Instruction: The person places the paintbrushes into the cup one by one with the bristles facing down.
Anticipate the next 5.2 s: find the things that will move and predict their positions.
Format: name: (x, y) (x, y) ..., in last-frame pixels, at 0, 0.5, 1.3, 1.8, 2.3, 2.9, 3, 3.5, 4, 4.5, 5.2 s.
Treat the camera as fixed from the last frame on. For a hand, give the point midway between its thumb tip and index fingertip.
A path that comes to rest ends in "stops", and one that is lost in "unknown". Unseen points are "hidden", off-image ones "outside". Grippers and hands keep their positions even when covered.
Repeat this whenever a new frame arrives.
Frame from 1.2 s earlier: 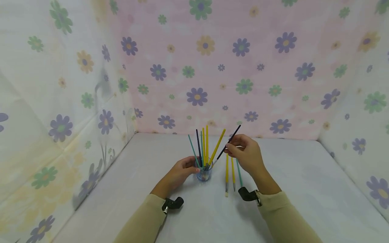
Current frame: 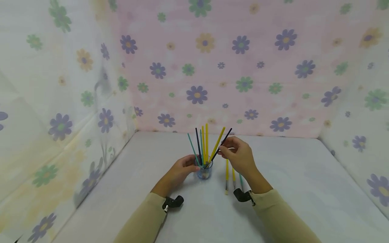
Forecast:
dark navy paintbrush: (219, 148) (214, 153) (214, 155) (214, 152) stops
right hand: (217, 146) (212, 151) (213, 152) (225, 146) (232, 148) (237, 158) (238, 160) (238, 168) (236, 171) (237, 171) (237, 163)

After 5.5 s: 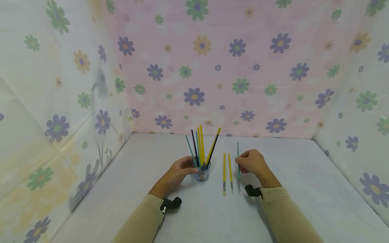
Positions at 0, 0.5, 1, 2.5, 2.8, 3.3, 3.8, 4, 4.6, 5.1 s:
teal paintbrush: (238, 168) (237, 164) (236, 154) (221, 148) (217, 152) (213, 157) stops
right hand: (234, 160) (233, 155) (234, 149) (219, 145) (215, 148) (211, 154) (212, 154) (215, 152) (225, 153) (230, 157)

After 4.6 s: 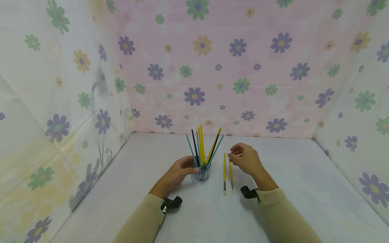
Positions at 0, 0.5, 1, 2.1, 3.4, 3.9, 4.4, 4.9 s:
yellow paintbrush with narrow tip: (231, 173) (231, 173) (231, 173) (230, 173) (236, 170) (237, 162) (235, 152) (233, 144)
right hand: (225, 153) (231, 157) (230, 166) (226, 173) (232, 168) (232, 158) (230, 146) (228, 141)

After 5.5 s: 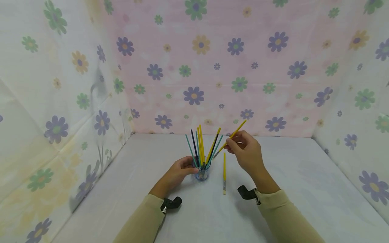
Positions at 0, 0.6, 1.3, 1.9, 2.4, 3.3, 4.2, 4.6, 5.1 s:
yellow paintbrush with narrow tip: (228, 142) (219, 146) (216, 151) (214, 156) stops
yellow paintbrush with flat tip: (224, 173) (224, 173) (224, 173) (224, 173) (224, 173) (231, 173) (233, 169) (233, 170) (233, 165)
right hand: (224, 139) (215, 144) (212, 149) (210, 157) (217, 168) (225, 173) (229, 169) (229, 168) (229, 160)

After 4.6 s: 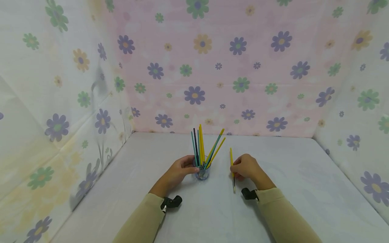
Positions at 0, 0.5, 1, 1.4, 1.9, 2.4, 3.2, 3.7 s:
yellow paintbrush with flat tip: (233, 171) (233, 166) (233, 161) (234, 152) (235, 146) (234, 142) (221, 148) (217, 154)
right hand: (229, 169) (229, 161) (229, 155) (229, 149) (230, 144) (228, 141) (217, 147) (212, 153)

